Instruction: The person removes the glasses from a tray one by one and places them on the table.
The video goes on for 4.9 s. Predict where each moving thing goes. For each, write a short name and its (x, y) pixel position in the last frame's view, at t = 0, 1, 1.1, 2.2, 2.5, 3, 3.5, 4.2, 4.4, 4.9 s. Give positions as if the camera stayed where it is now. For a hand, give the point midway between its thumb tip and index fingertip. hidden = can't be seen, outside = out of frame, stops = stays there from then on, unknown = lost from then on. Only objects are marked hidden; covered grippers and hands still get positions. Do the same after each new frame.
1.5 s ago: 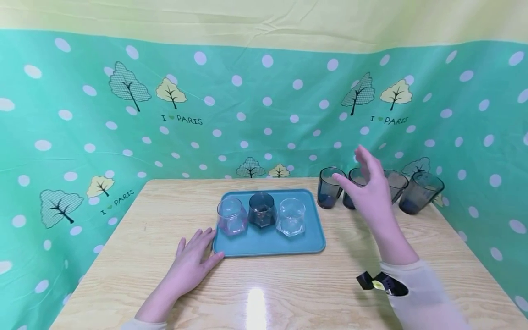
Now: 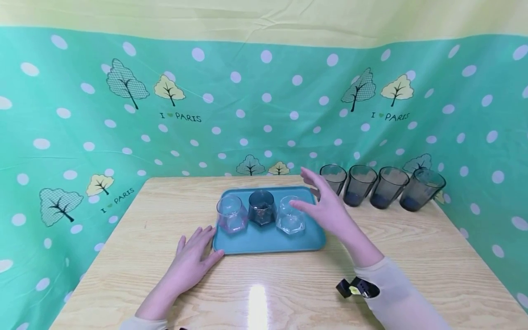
right hand: (293, 184) (287, 202) (287, 203) (287, 210) stops

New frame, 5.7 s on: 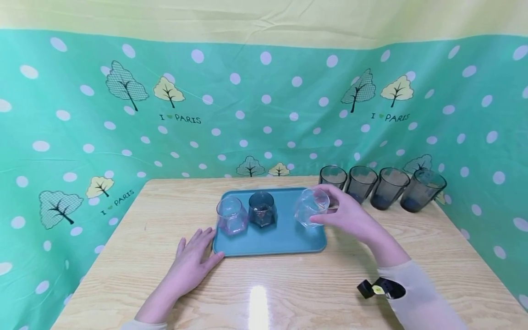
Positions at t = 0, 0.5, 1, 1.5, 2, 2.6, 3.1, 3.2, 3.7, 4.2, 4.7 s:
clear faceted glass: (312, 208) (328, 205) (336, 207) (338, 208) (338, 210) (336, 214) stops
right hand: (311, 203) (327, 201) (336, 202) (338, 202) (336, 205) stops

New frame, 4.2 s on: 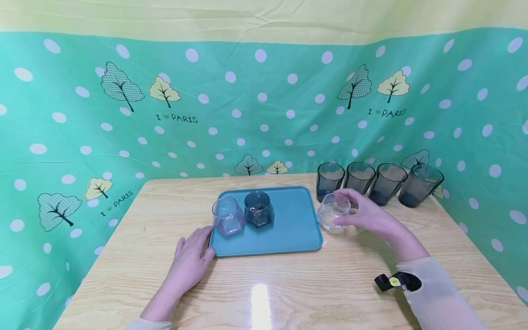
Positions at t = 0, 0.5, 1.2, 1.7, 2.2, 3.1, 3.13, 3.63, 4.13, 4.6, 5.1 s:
right hand: (332, 207) (335, 205) (337, 187) (303, 181) (274, 180) (257, 189) (256, 190) (253, 197) (251, 201) stops

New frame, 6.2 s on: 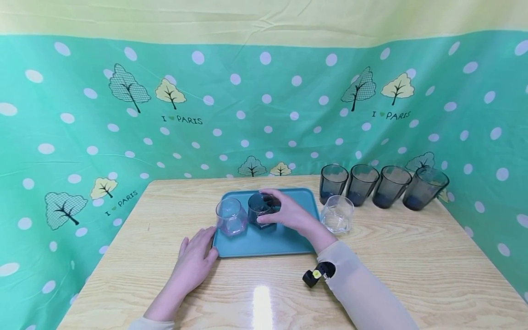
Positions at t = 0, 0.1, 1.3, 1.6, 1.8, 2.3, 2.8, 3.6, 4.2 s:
short dark faceted glass: (262, 211) (262, 211) (263, 210) (263, 207) (263, 203) (271, 197) (291, 191) (332, 188) (358, 186)
right hand: (254, 205) (254, 205) (255, 203) (257, 201) (258, 197) (268, 190) (289, 186) (331, 182) (356, 180)

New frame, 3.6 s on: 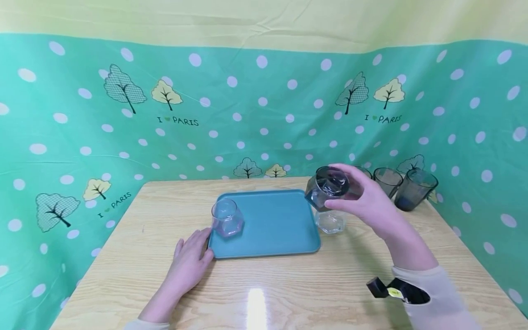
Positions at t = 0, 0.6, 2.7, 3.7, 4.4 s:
short dark faceted glass: (327, 189) (352, 187) (370, 205) (366, 213) (365, 215)
right hand: (326, 183) (350, 181) (368, 201) (366, 206) (365, 209)

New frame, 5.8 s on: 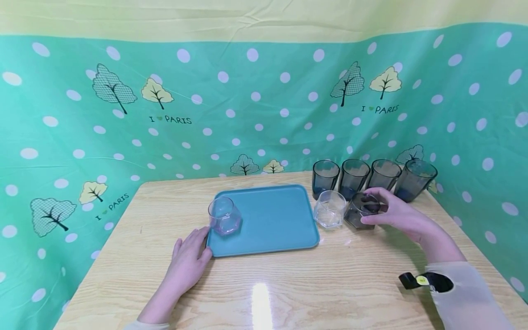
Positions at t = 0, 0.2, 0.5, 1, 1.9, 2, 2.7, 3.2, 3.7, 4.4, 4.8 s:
right hand: (361, 207) (361, 207) (361, 206) (364, 202) (357, 184) (352, 182) (301, 177) (270, 179) (249, 181) (229, 191) (224, 196)

